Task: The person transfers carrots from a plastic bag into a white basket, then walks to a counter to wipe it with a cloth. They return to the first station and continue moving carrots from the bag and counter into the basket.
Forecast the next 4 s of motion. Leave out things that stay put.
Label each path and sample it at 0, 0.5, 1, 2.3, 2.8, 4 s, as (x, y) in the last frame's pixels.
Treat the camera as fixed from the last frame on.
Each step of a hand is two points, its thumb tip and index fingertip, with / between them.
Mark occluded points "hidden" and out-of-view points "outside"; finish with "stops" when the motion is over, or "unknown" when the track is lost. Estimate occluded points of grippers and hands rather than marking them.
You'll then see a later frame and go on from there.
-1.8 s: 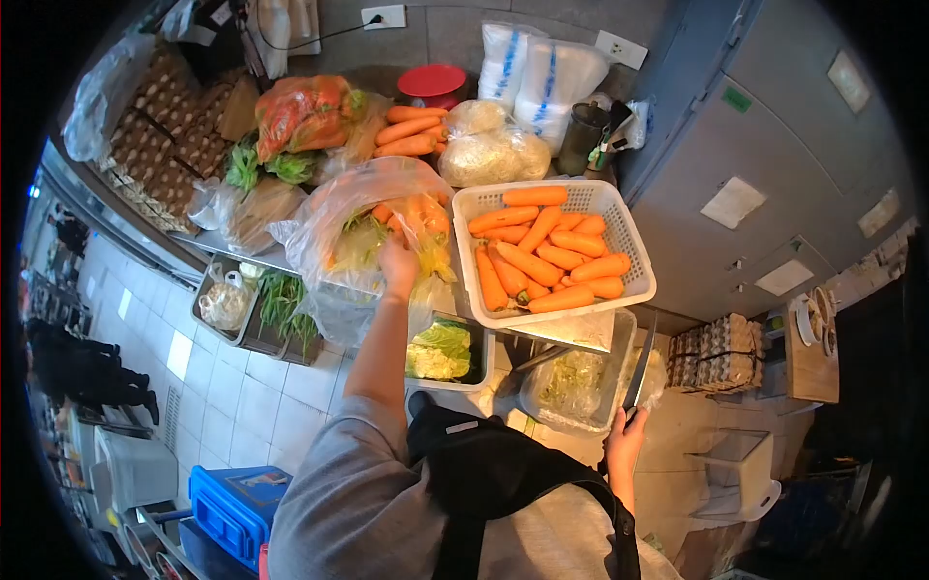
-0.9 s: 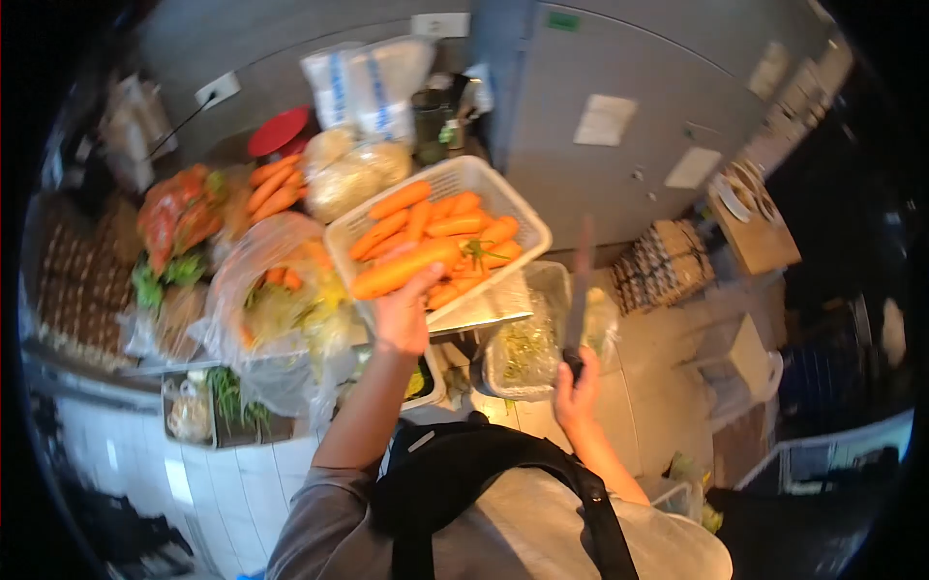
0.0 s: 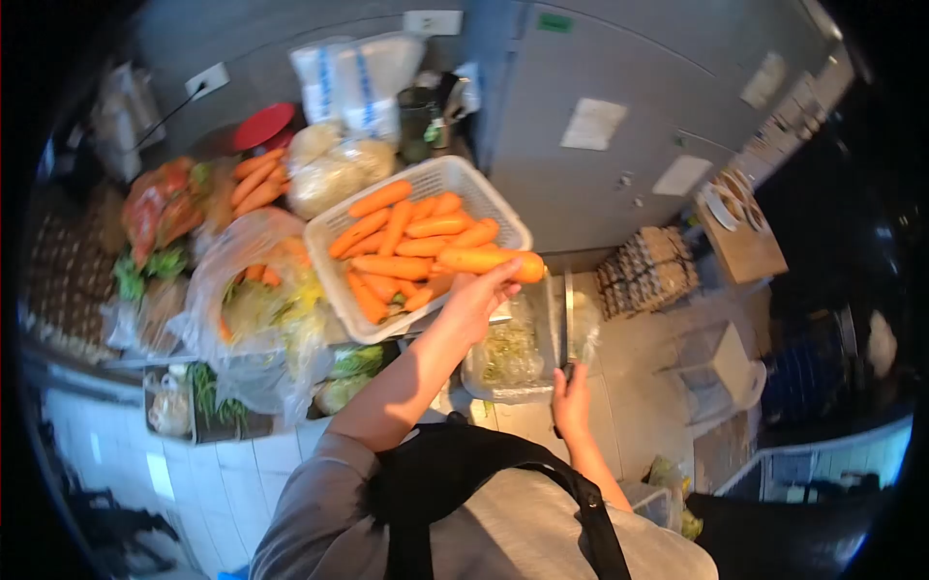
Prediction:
black-handled kitchen knife: (568, 331) (550, 322) (549, 329) (555, 308) (545, 343) (536, 317)
orange carrot: (491, 262) (366, 231) stops
orange carrot: hidden hidden (264, 272) (487, 284) (499, 281) (386, 246)
left hand: (511, 260)/(507, 252) (305, 267)/(296, 256) (278, 274)/(266, 275) (510, 275)/(520, 268) (521, 275)/(529, 268) (270, 289)/(276, 285)
right hand: (557, 372)/(570, 363) (546, 367)/(554, 359) (545, 375)/(556, 367) (543, 370)/(561, 353) (537, 385)/(551, 374) (532, 365)/(544, 356)

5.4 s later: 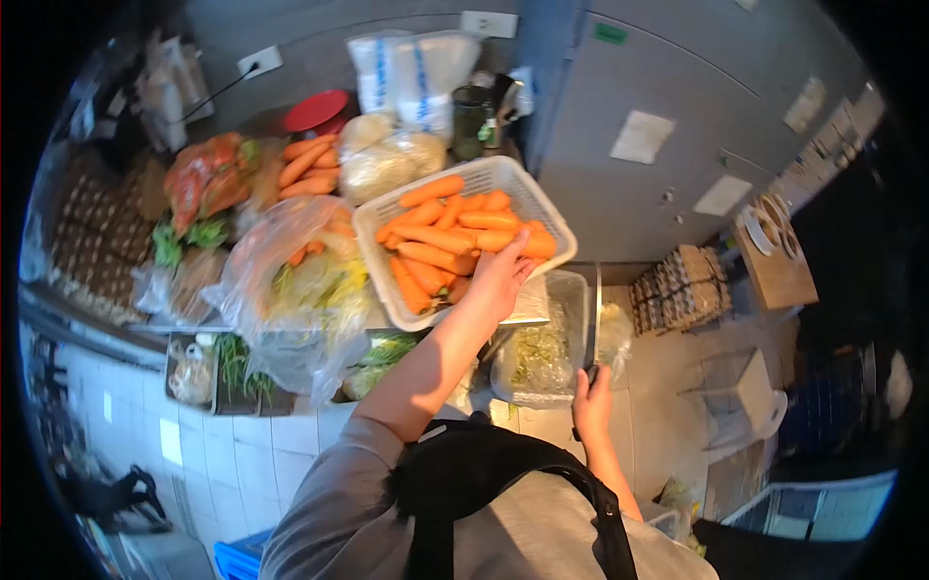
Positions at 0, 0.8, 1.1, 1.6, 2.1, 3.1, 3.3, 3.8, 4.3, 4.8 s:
orange carrot: (515, 242) (471, 195) stops
orange carrot: hidden hidden (316, 262) (317, 269) (504, 268) (485, 194) (495, 188) stops
orange carrot: hidden hidden hidden hidden hidden hidden hidden (338, 252) (308, 300) (482, 260)
left hand: (522, 234)/(520, 231) (307, 266)/(300, 265) (310, 255)/(302, 262) (314, 269)/(320, 266) (523, 257)/(514, 245) (479, 208)/(476, 197) (338, 245)/(326, 238) (330, 242)/(322, 246) (292, 305)/(297, 299) (337, 264)/(337, 254)

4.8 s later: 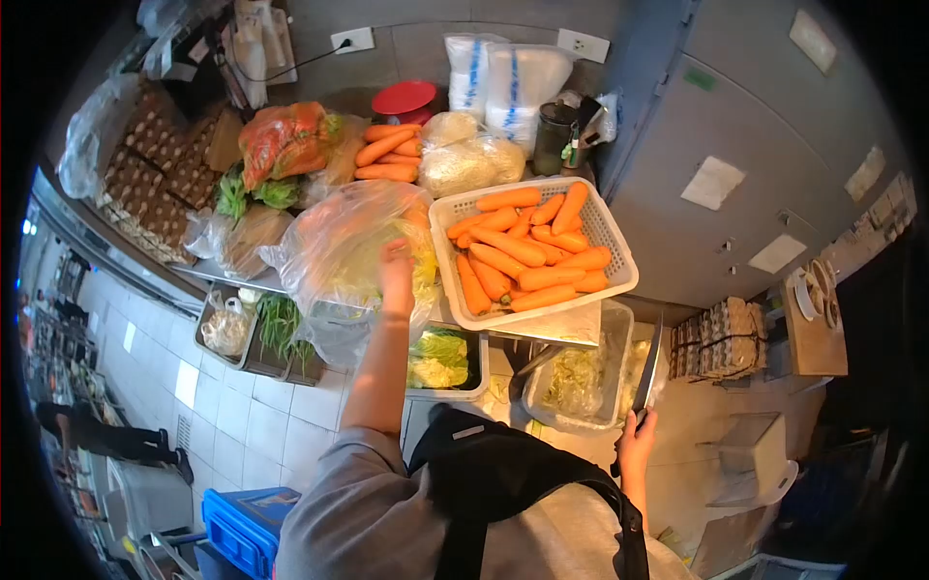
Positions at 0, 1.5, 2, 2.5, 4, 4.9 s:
black-handled kitchen knife: (646, 374) (651, 339) (675, 357) (670, 349) (662, 353) (662, 344)
orange carrot: hidden (381, 228) (577, 264) (486, 283) stops
orange carrot: hidden hidden hidden hidden (352, 227) (320, 246)
left hand: (406, 251)/(408, 240) (392, 222)/(365, 211) (585, 239)/(584, 233) (404, 236)/(398, 227) (378, 221)/(379, 218) (354, 225)/(340, 228)
right hand: (632, 413)/(640, 408) (630, 381)/(642, 377) (639, 401)/(655, 394) (643, 392)/(654, 384) (635, 400)/(649, 394) (637, 392)/(650, 386)

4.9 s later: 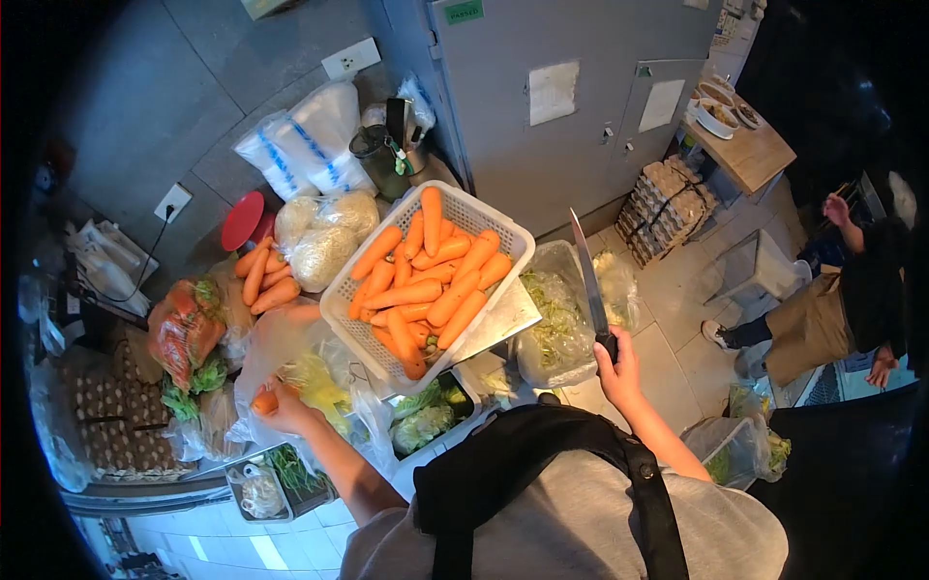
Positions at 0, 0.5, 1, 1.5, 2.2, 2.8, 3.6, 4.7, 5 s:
black-handled kitchen knife: (591, 287) (574, 280) (542, 301) (512, 305) (668, 269) (591, 300) (584, 297) (581, 309) (558, 304)
orange carrot: (266, 402) (368, 306) (463, 293) (436, 301) (491, 268) (441, 272) (396, 277) stops
left hand: (271, 377)/(264, 386) (353, 306)/(347, 301) (456, 286)/(445, 283) (425, 296)/(415, 294) (488, 259)/(475, 256) (424, 264)/(422, 265) (296, 381)/(299, 380) (300, 411)/(295, 416) (311, 395)/(307, 397)
right hand: (596, 347)/(606, 331) (581, 344)/(591, 324) (560, 355)/(568, 334) (538, 361)/(542, 339) (615, 335)/(641, 311) (596, 346)/(604, 333) (585, 343)/(595, 333) (579, 356)/(589, 344) (557, 356)/(568, 343)

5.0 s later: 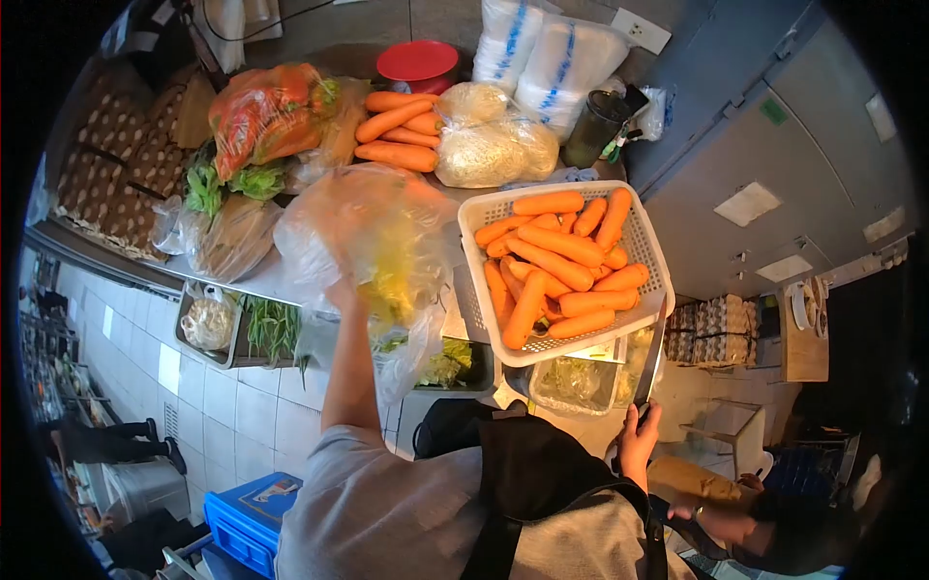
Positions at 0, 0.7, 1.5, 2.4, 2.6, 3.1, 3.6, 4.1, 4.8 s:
black-handled kitchen knife: (649, 365) (659, 367) (672, 372) (660, 341) (622, 259) (598, 254) stops
small clear plastic packet: (652, 113) (652, 113) (652, 113) (652, 113) (652, 113) (652, 113) (651, 106) (673, 69) (717, 44)
orange carrot: hidden hidden (354, 252) (523, 250) (522, 257) (512, 251) (499, 255) (510, 300) (517, 304)
left hand: (356, 275)/(348, 273) (377, 277)/(371, 265) (358, 264)/(348, 245) (527, 279)/(514, 245) (526, 281)/(517, 250) (525, 284)/(520, 253) (521, 285)/(516, 255) stops
right hand: (633, 409)/(643, 403) (640, 412)/(650, 406) (654, 417)/(664, 412) (667, 390)/(683, 373) (659, 328)/(672, 305) (655, 222)/(660, 210) (632, 120)/(648, 117) (686, 41)/(689, 38) (704, 60)/(722, 34)

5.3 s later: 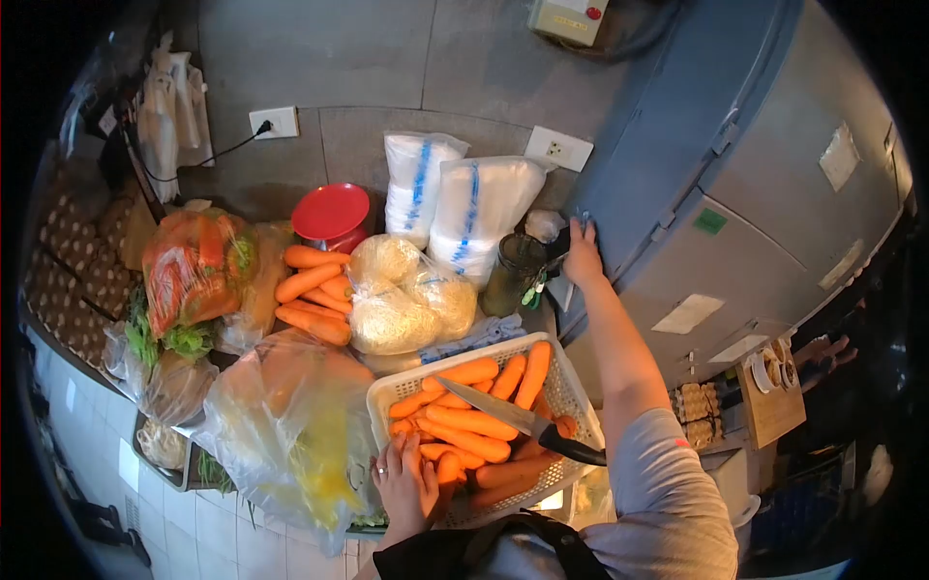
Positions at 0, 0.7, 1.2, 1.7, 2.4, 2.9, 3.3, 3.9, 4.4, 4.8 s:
black-handled kitchen knife: (517, 416) (510, 412) (619, 435) (647, 442) (618, 467) (616, 458) (619, 456) (624, 459) (646, 484) (623, 481)
orange carrot: (421, 471) (441, 486) stops
orange carrot: hidden hidden hidden hidden hidden (288, 413) (297, 440) (531, 503) (630, 494) (568, 476)
left hand: (428, 468)/(412, 438) (405, 434)/(393, 415) (398, 440)/(388, 416) (321, 473)/(309, 468) (273, 390)/(270, 379) (293, 415)/(277, 407) (296, 451)/(272, 437) (555, 512)/(540, 479) (642, 495)/(636, 477) (585, 470)/(573, 455)
right hand: (575, 255)/(575, 219) (564, 463)/(568, 438) (637, 496)/(643, 481) (645, 502)/(653, 491) (596, 532)/(610, 517) (603, 528)/(612, 514) (615, 526)/(626, 511) (606, 545)/(608, 530) (634, 545)/(642, 535) (610, 533)/(611, 532)

